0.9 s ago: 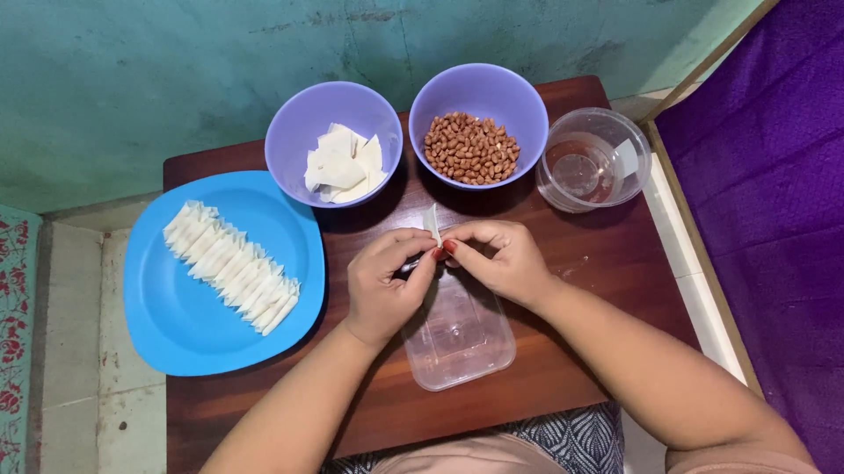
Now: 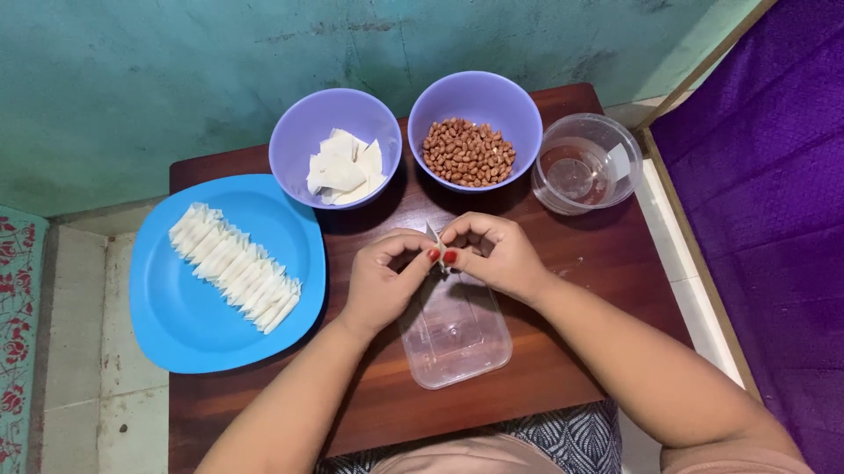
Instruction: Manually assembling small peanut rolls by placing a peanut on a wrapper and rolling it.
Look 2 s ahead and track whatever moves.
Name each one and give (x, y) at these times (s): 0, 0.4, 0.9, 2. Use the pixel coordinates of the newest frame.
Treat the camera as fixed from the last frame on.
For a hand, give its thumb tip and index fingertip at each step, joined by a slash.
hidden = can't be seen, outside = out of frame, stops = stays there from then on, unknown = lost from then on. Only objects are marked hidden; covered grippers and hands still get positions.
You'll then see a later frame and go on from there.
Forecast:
cream square wrapper stack: (437, 246) (436, 245) (423, 242) (413, 246)
thin translucent square wrapper: hidden hidden (454, 238) (439, 303)
left hand: (438, 253)/(438, 253) (423, 248)/(425, 248) (403, 250)/(401, 258) (404, 256)/(407, 249)
right hand: (444, 257)/(447, 246) (452, 241)/(450, 242) (476, 234)/(472, 234) (476, 303)/(460, 290)

